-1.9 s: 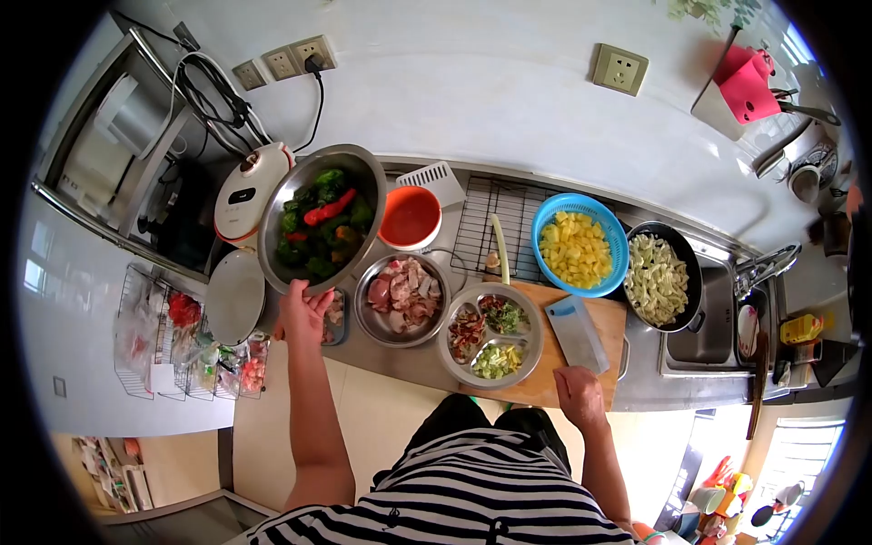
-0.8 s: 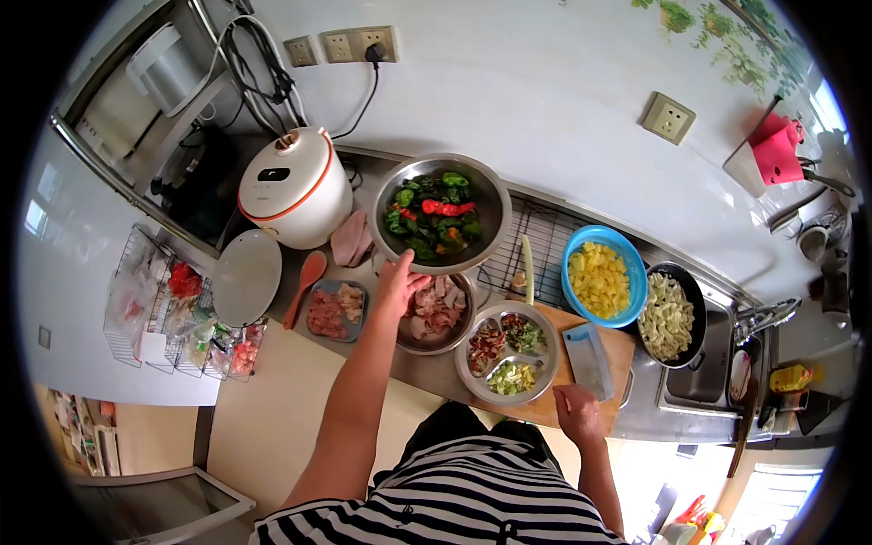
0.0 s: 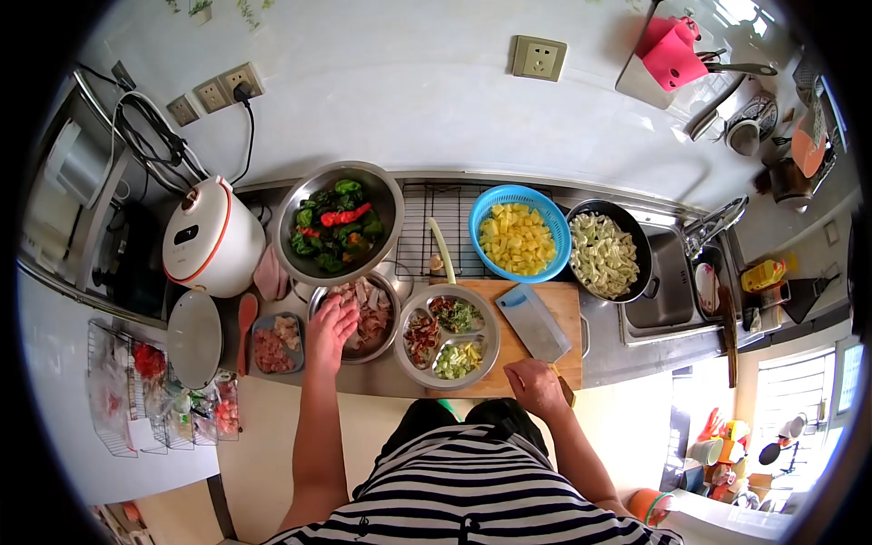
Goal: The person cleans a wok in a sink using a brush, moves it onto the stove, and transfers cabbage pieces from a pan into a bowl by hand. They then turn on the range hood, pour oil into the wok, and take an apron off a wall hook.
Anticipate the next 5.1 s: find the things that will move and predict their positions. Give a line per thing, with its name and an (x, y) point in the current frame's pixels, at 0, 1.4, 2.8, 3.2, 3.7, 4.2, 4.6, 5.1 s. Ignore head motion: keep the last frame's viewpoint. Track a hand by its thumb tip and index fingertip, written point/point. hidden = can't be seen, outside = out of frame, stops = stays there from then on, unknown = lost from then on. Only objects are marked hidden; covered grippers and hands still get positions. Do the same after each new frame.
white enamel bowl: (195, 338) (195, 338) (318, 406) (559, 411) (617, 373) (611, 362) (630, 357) (625, 359)
left hand: (334, 306)/(338, 296) (337, 441)/(341, 430) (289, 457)/(292, 449) (511, 450)/(510, 443) (594, 394)/(588, 392) (599, 383)/(591, 382) (618, 358)/(602, 339) (600, 251)/(563, 247)
right hand: (510, 374)/(512, 373) (466, 406)/(470, 405) (417, 441)/(419, 423) (626, 433)/(620, 419) (657, 402)/(660, 395) (658, 375)/(660, 368) (679, 306)/(679, 298) (605, 268)/(605, 232)

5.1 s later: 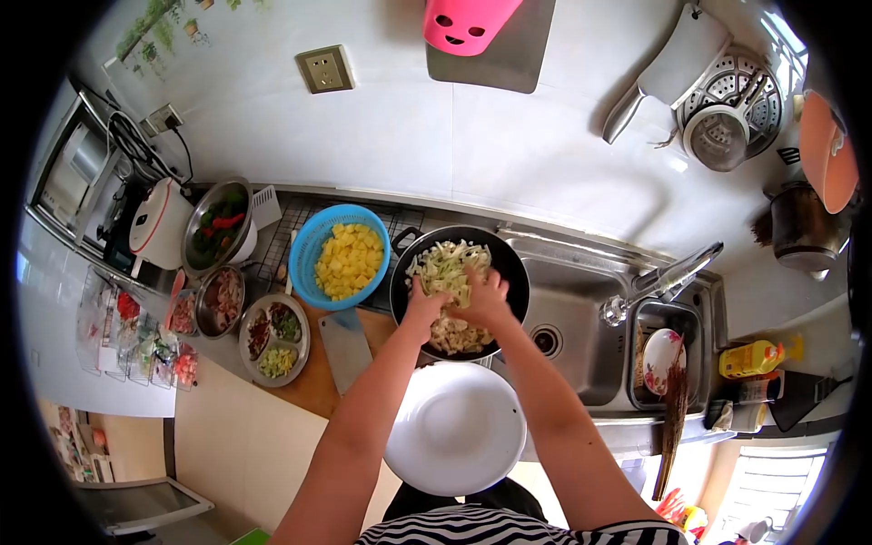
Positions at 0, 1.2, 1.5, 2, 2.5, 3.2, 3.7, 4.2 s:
handful of cabbage pieces: (455, 279) (456, 284) (450, 268) (460, 284) (452, 275) (462, 260) (465, 251) (465, 252)
left hand: (448, 291)/(415, 277) (425, 282)/(420, 271) (451, 273)/(443, 263) (460, 321)/(447, 270) (439, 267)/(422, 264) (452, 252)/(448, 237) (452, 245)/(449, 226) (451, 250)/(446, 229)
right hand: (454, 313)/(471, 268) (480, 270)/(491, 248) (452, 286)/(466, 257) (465, 297)/(474, 261) (445, 305)/(472, 260) (458, 294)/(477, 242) (458, 289)/(481, 231) (457, 294)/(480, 233)

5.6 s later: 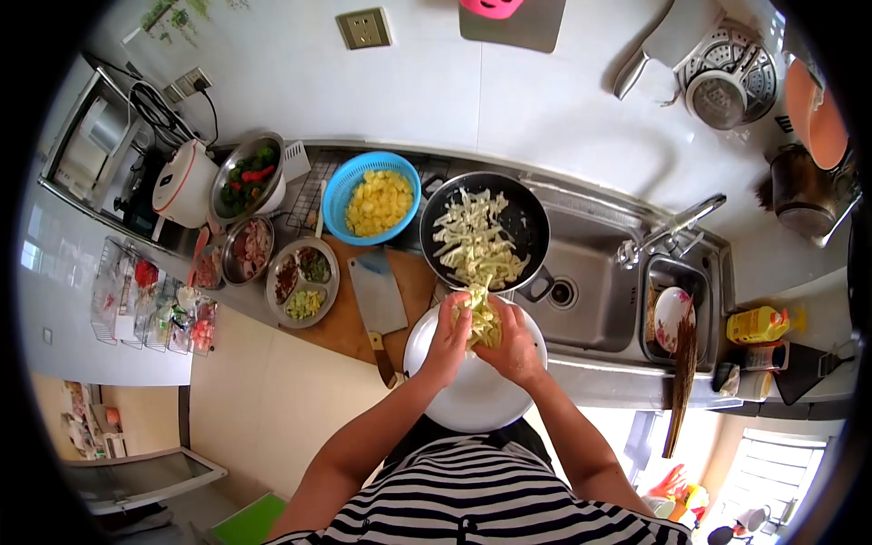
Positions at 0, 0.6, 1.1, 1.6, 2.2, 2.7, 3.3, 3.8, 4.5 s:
handful of cabbage pieces: (480, 317) (475, 351) stops
handful of cabbage pieces: hidden hidden (476, 237) (486, 244) (484, 238) (482, 235) (483, 218) (490, 205) (489, 209)
left hand: (464, 311)/(469, 300) (473, 370)/(465, 344) (478, 269)/(449, 221) (464, 257)/(457, 217) (470, 251)/(456, 215) (480, 251)/(456, 216) (480, 219)/(473, 203) (486, 205)/(479, 186) (487, 211)/(480, 193)
right hand: (478, 348)/(494, 298) (483, 347)/(496, 311) (473, 225)/(475, 192) (498, 238)/(498, 211) (494, 245)/(495, 211) (504, 267)/(494, 208) (487, 245)/(487, 203) (491, 232)/(492, 187) (487, 240)/(493, 192)

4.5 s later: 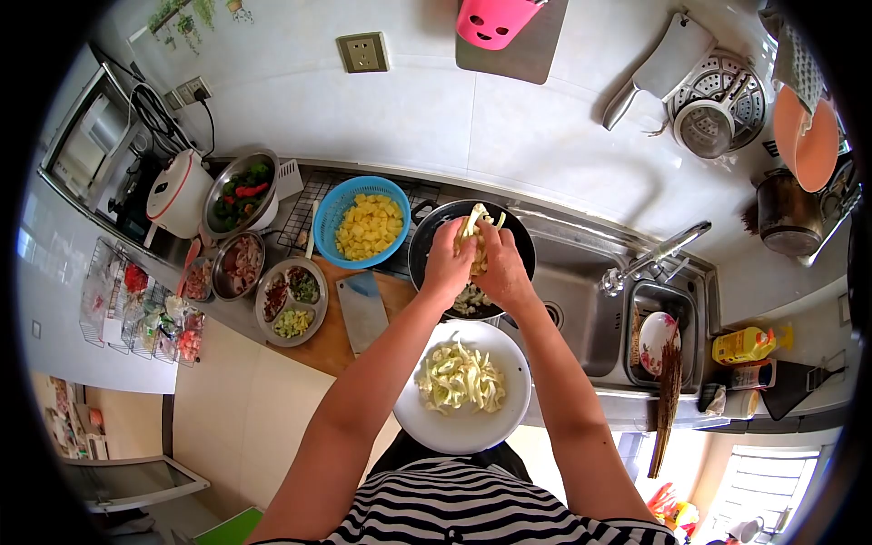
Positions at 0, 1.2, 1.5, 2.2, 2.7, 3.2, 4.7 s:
handful of cabbage pieces: (477, 237) (474, 300) (461, 362) (461, 372) stops
left hand: (475, 240)/(468, 222) (470, 312)/(462, 291) (459, 367)/(450, 348) (445, 365)/(435, 337) (452, 245)/(450, 224) (464, 263)/(464, 255) (473, 236)/(476, 238)
right hand: (473, 267)/(481, 221) (472, 332)/(479, 290) (469, 388)/(468, 345) (484, 379)/(482, 350) (478, 239)/(476, 223) (470, 261)/(473, 249) (469, 264)/(483, 227)

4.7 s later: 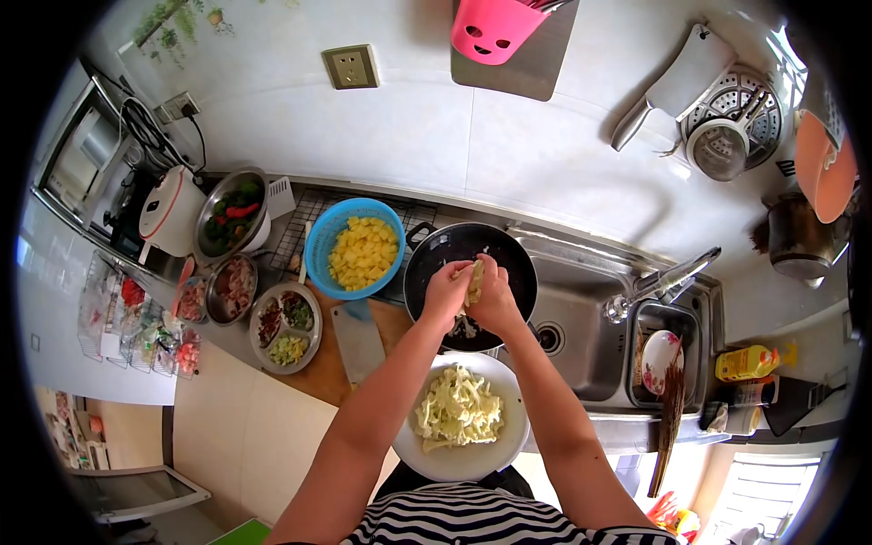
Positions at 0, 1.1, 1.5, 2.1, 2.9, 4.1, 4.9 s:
small handful of cabbage pieces: (474, 282) (474, 300) (477, 334) (462, 404) (459, 405) hidden hidden
left hand: (471, 266)/(474, 267) (469, 280)/(473, 278) (470, 323)/(475, 317) (451, 408)/(448, 388) (443, 291)/(434, 271) (445, 288)/(462, 290) (448, 348)/(452, 340)
right hand: (468, 295)/(482, 256) (469, 318)/(485, 266) (471, 358)/(485, 305) (472, 431)/(474, 387) (490, 305)/(503, 276) (455, 299)/(451, 291) (479, 356)/(478, 334)

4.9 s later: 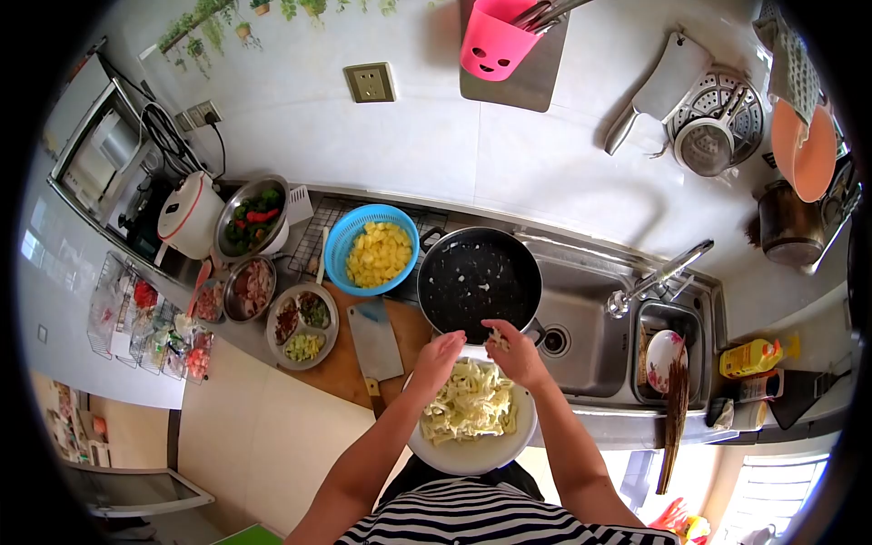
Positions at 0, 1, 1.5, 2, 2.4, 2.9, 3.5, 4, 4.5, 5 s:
black two-handled pan: (478, 285) (479, 287) (488, 283) (518, 285) (532, 297) (555, 295) (592, 298) (561, 304) (540, 332) (503, 364)
left hand: (459, 339)/(462, 333) (436, 331)/(432, 320) (443, 314)/(440, 312) (476, 294)/(463, 277) (499, 300)/(485, 279) (561, 295)/(559, 270) (620, 328)/(637, 308) (570, 348)/(565, 310) (481, 389)/(479, 366) (431, 411)/(435, 387)
right hand: (488, 345)/(487, 326) (531, 303)/(541, 292) (535, 311)/(538, 304) (541, 331)/(542, 321) (547, 342)/(547, 330) (545, 349)/(541, 345) (556, 338)/(547, 334) (553, 358)/(548, 348) (611, 366)/(603, 352) (574, 402)/(582, 398)

